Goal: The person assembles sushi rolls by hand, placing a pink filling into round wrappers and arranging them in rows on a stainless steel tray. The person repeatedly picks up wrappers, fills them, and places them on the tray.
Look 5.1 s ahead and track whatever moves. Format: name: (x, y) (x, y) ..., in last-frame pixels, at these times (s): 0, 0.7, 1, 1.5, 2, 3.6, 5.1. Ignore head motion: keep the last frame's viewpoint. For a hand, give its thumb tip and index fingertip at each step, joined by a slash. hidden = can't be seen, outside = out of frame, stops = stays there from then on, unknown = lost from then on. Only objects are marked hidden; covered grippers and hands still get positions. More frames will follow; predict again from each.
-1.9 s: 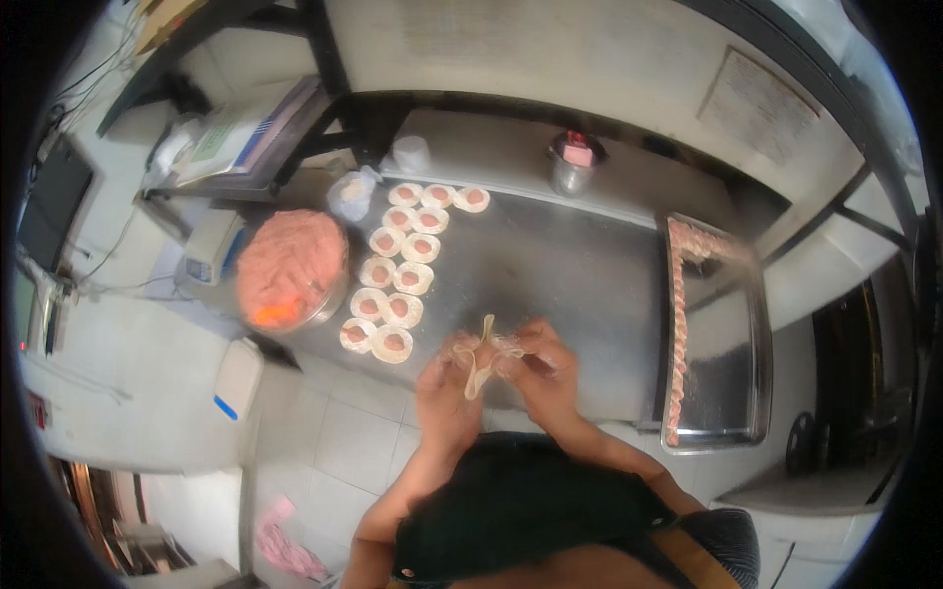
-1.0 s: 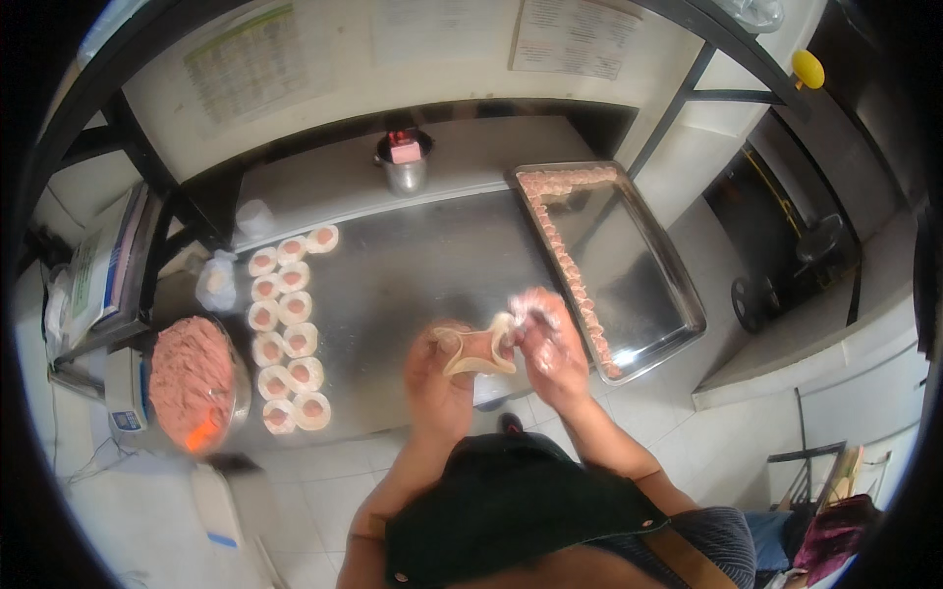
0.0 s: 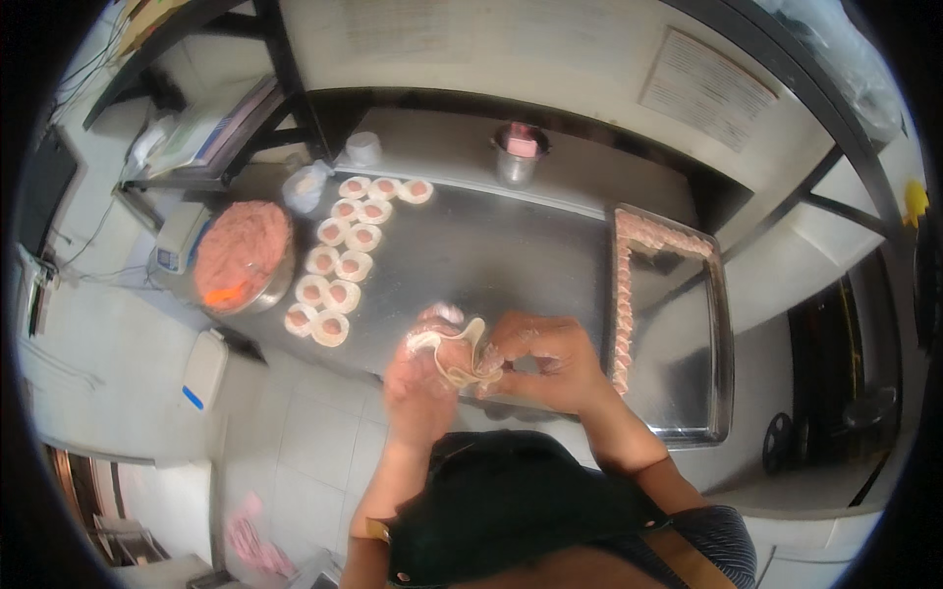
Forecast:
round dumpling wrapper with pink filling: (457, 353) (426, 300) (441, 295) (449, 307) (446, 321) (666, 267) hidden
round dumpling wrapper with pink filling: (417, 190) (417, 190) (417, 190) (417, 190) (417, 190) (417, 190) (398, 208)
left hand: (398, 371)/(443, 327) (390, 327)/(409, 302) (413, 318)/(427, 284) (415, 316)/(437, 296) (423, 330)/(451, 316) (452, 330)/(471, 331) (365, 323)/(375, 318)
right hand: (484, 397)/(486, 357) (373, 336)/(383, 292) (384, 308)/(403, 282) (387, 315)/(410, 285) (390, 328)/(412, 294) (662, 271)/(659, 264) (431, 216)/(430, 214)

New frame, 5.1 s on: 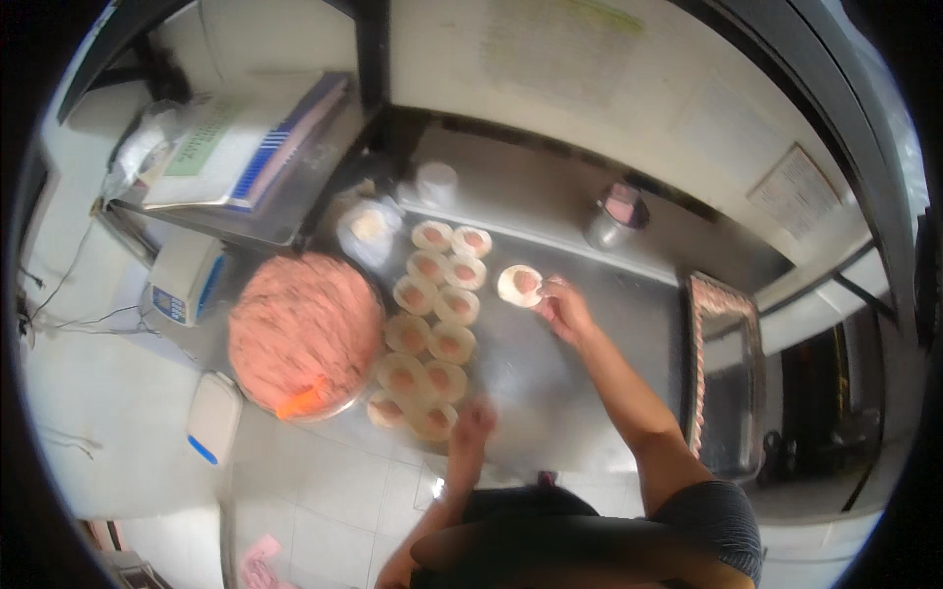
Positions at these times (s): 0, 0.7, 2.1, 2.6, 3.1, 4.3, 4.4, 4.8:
round dumpling wrapper with pink filling: (522, 284) (641, 403) (698, 477) (676, 476) (743, 454) (756, 470) (755, 478) (721, 494)
left hand: (487, 417)/(488, 405) (607, 389)/(615, 384) (627, 470)/(629, 441) (614, 464)/(626, 441) (683, 458)/(685, 429) (700, 473)/(695, 445) (697, 484)/(694, 451) (655, 494)/(658, 451)
right hand: (542, 288)/(539, 284) (648, 404)/(643, 384) (680, 443)/(674, 444) (648, 463)/(652, 448) (705, 466)/(709, 453) (705, 467)/(726, 442) (705, 472)/(722, 445) (668, 495)/(687, 460)

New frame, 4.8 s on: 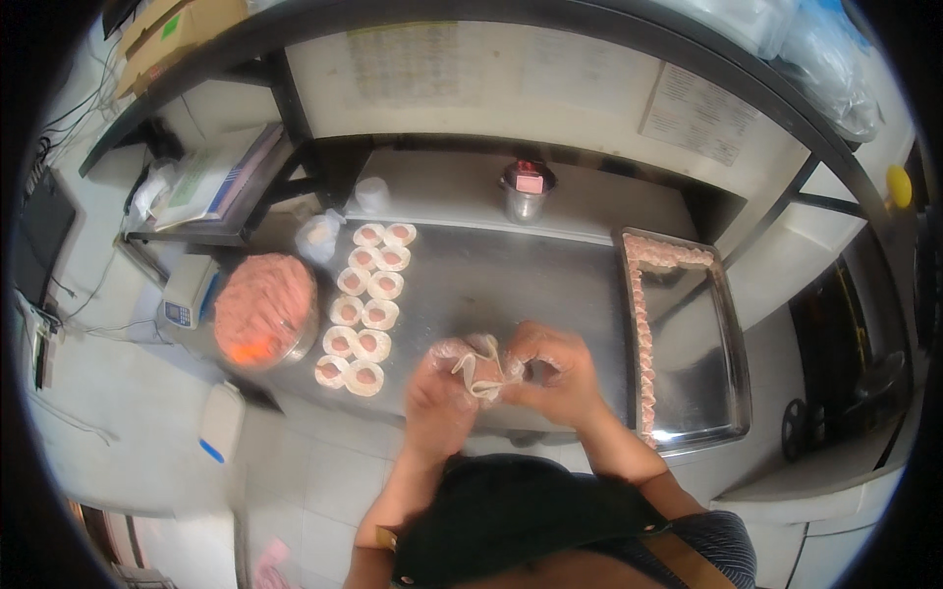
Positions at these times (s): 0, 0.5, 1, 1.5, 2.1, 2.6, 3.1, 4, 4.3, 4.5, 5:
round dumpling wrapper with pink filling: (482, 370) (477, 353) (493, 365) (512, 366) (684, 286) hidden hidden hidden hidden hidden hidden
round dumpling wrapper with pink filling: (364, 377) (364, 377) (364, 377) (364, 377) (364, 377) (364, 377) (364, 377) (485, 364) (557, 355) (575, 342) (526, 357)
left hand: (465, 393)/(467, 349) (447, 365)/(467, 344) (468, 378)/(490, 359) (482, 318)/(534, 323) (510, 354)/(533, 353) (414, 428)/(436, 422) (403, 430)/(404, 423) (470, 362)/(487, 356) (523, 354)/(541, 347) (547, 354)/(556, 337) (505, 362)/(511, 344)
right hand: (491, 401)/(500, 358) (433, 371)/(448, 342) (442, 381)/(463, 347) (510, 386)/(501, 357) (678, 293)/(680, 285) (669, 270)/(682, 257) (419, 369)/(418, 359) (495, 371)/(494, 347) (579, 358)/(577, 343) (607, 348)/(602, 336) (546, 361)/(543, 341)

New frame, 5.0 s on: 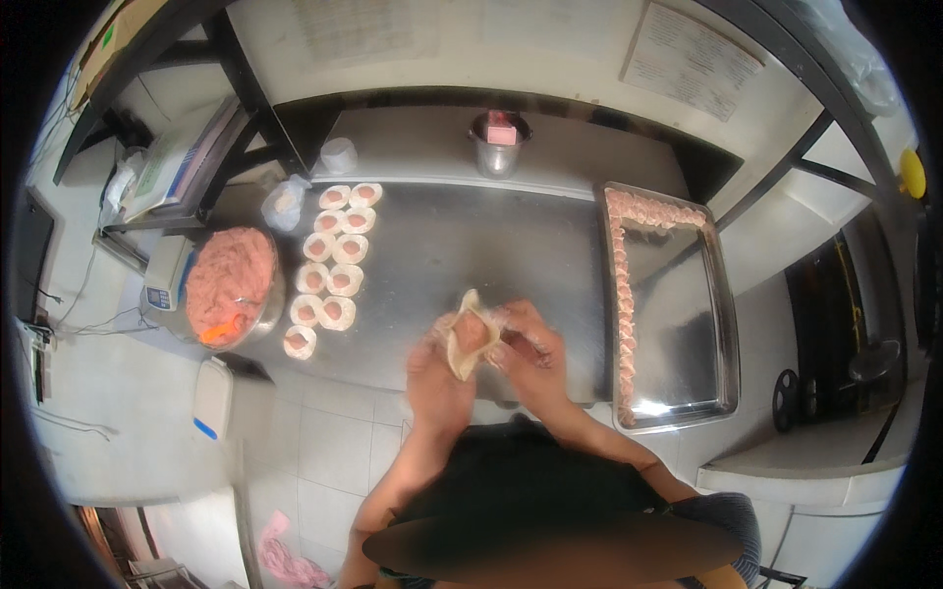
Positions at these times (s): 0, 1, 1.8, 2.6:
round dumpling wrapper with pink filling: (471, 334) (522, 313) (444, 359) (419, 301)
left hand: (453, 338)/(461, 317) (482, 322)/(490, 291) (445, 385)/(436, 325) (398, 329)/(421, 299)
right hand: (493, 340)/(491, 316) (537, 350)/(549, 322) (473, 378)/(472, 327) (373, 330)/(390, 298)

